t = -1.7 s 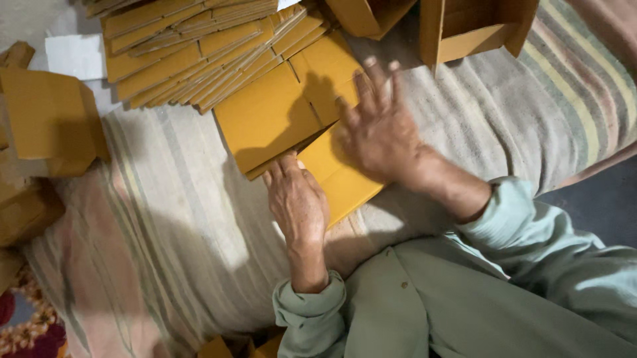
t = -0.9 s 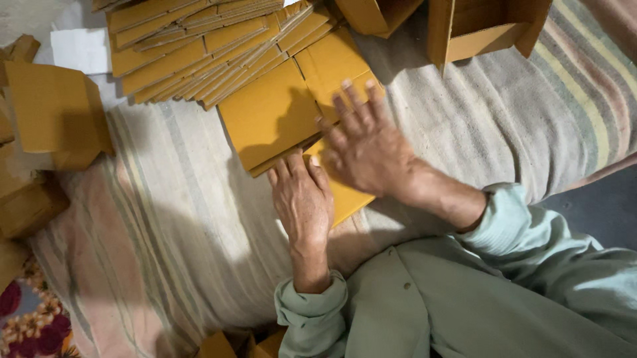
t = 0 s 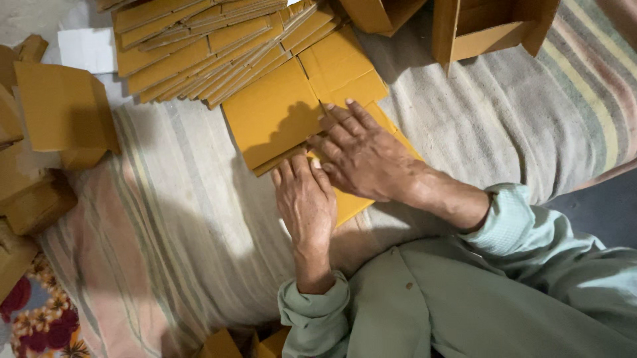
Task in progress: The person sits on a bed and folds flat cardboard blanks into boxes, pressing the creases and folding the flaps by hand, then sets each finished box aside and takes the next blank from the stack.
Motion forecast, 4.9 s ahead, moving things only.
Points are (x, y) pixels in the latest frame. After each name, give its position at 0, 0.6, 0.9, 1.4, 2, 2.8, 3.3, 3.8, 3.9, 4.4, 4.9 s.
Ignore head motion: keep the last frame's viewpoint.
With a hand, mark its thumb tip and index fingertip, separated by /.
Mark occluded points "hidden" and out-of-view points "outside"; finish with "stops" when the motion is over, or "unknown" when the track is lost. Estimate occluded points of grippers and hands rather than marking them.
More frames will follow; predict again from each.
right hand: (322, 171)/(314, 133) (323, 171)/(315, 129) (335, 149)/(330, 113) (325, 164)/(319, 124) (332, 179)/(336, 112) (342, 163)/(343, 118) (339, 187)/(338, 124) (338, 176)/(338, 123) stops

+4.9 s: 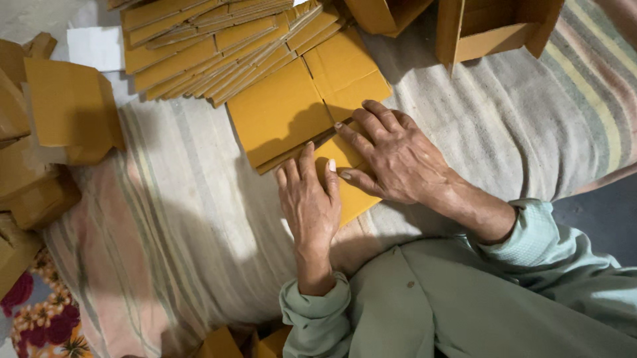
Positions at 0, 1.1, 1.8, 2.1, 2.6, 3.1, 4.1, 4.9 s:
left hand: (332, 162)/(309, 144) (331, 163)/(309, 145) (332, 166)/(309, 146) (332, 164)/(308, 144) (332, 165)/(309, 145) (331, 166)/(309, 145) (331, 166)/(310, 146) (319, 162)/(310, 141)
right hand: (342, 172)/(344, 123) (343, 175)/(347, 124) (343, 174)/(349, 125) (344, 174)/(350, 126) (344, 174)/(350, 125) (345, 174)/(350, 127) (346, 175)/(349, 124) (321, 165)/(329, 148)

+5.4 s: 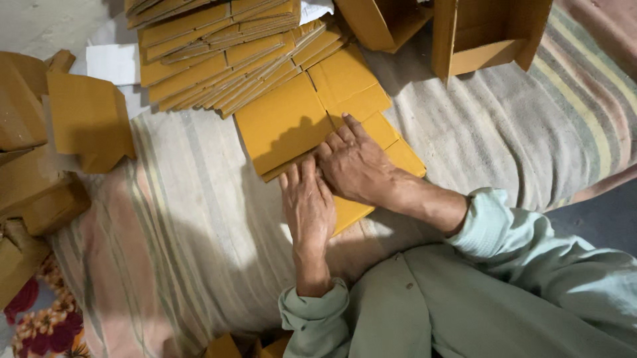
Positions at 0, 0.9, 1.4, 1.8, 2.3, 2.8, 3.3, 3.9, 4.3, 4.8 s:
left hand: (320, 174)/(314, 155) (313, 177)/(299, 169) (307, 172)/(294, 169) (306, 173)/(286, 169) (320, 178)/(297, 157) (355, 226)/(306, 188) (352, 228)/(298, 194) (364, 221)/(310, 189) (357, 223)/(308, 191) (309, 202)/(305, 193)
right hand: (323, 169)/(329, 148) (351, 146)/(364, 118) (351, 143)/(366, 115) (355, 142)/(367, 108) (354, 150)/(357, 111) (376, 206)/(355, 156) (389, 191)/(368, 153) (376, 197)/(357, 163) (385, 209)/(377, 158) (376, 161)/(394, 133)

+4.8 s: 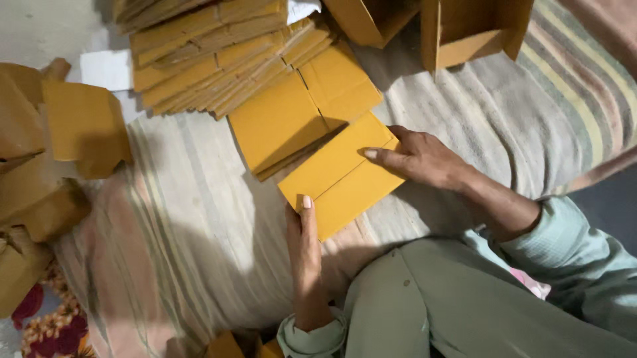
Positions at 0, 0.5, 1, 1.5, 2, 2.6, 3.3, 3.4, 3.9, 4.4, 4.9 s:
small yellow cardboard box: (344, 175) (341, 171) (347, 189) (343, 174) (351, 176) (348, 180) (353, 173) (350, 180) (349, 178) (348, 174) (345, 178)
left hand: (305, 200)/(302, 191) (319, 206)/(295, 183) (318, 222)/(297, 201) (321, 188)/(280, 170) (292, 217)/(279, 171) (299, 223)/(301, 172) (345, 162)/(317, 145) (362, 156)/(343, 135) (308, 177)/(288, 165) (318, 166)/(305, 162) (307, 175)/(291, 170)
right hand: (370, 157)/(388, 128) (400, 175)/(369, 139) (391, 197)/(383, 160) (376, 157)/(381, 114) (327, 193)/(334, 145) (354, 160)/(359, 117) (360, 157)/(358, 120) (365, 152)/(363, 117) (363, 151)/(362, 117) (358, 150)/(358, 116) (361, 144)/(365, 109)

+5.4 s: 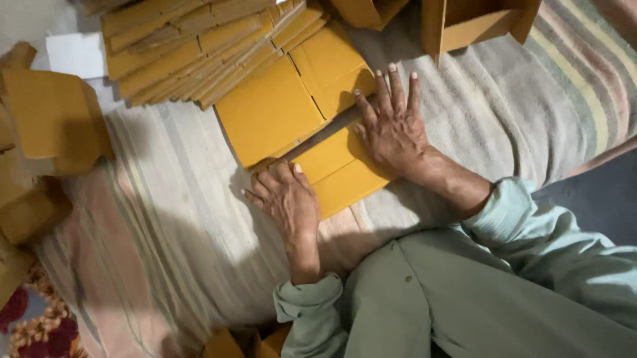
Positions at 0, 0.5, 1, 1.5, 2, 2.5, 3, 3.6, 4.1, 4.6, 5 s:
left hand: (298, 165)/(284, 164) (312, 150)/(303, 151) (317, 145)/(311, 152) (321, 143)/(311, 153) (317, 147)/(311, 153) (353, 199)/(324, 162) (345, 211)/(309, 170) (338, 212)/(307, 173) (327, 171)/(305, 146) (324, 159)/(311, 147) (328, 154)/(307, 162)
right hand: (352, 129)/(355, 91) (342, 142)/(342, 127) (325, 147)/(334, 137) (328, 147)/(329, 135) (329, 148)/(332, 133) (357, 208)/(327, 149) (373, 201)/(343, 130) (373, 198)/(349, 134) (347, 159)/(343, 120) (331, 156)/(332, 135) (342, 145)/(351, 125)

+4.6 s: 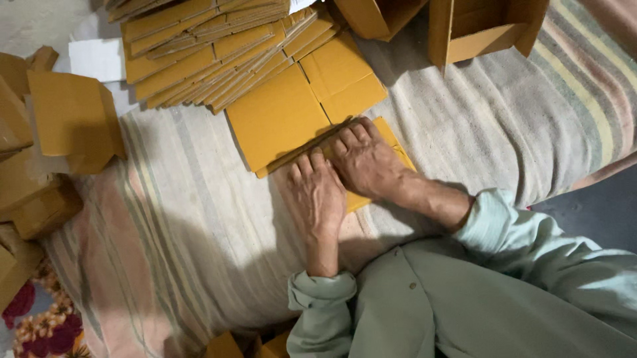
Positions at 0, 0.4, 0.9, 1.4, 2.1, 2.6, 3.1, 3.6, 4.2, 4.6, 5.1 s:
left hand: (330, 165)/(318, 154) (335, 161)/(313, 168) (329, 164)/(319, 155) (329, 160)/(319, 152) (329, 162)/(317, 153) (321, 166)/(310, 154) stops
right hand: (337, 163)/(339, 142) (348, 152)/(357, 133) (339, 163)/(341, 147) (344, 155)/(353, 138) (344, 154)/(350, 139) (341, 155)/(350, 138) (342, 155)/(350, 136) (342, 155)/(350, 136) (342, 155)/(349, 135) (343, 156)/(349, 137) (337, 163)/(349, 139)

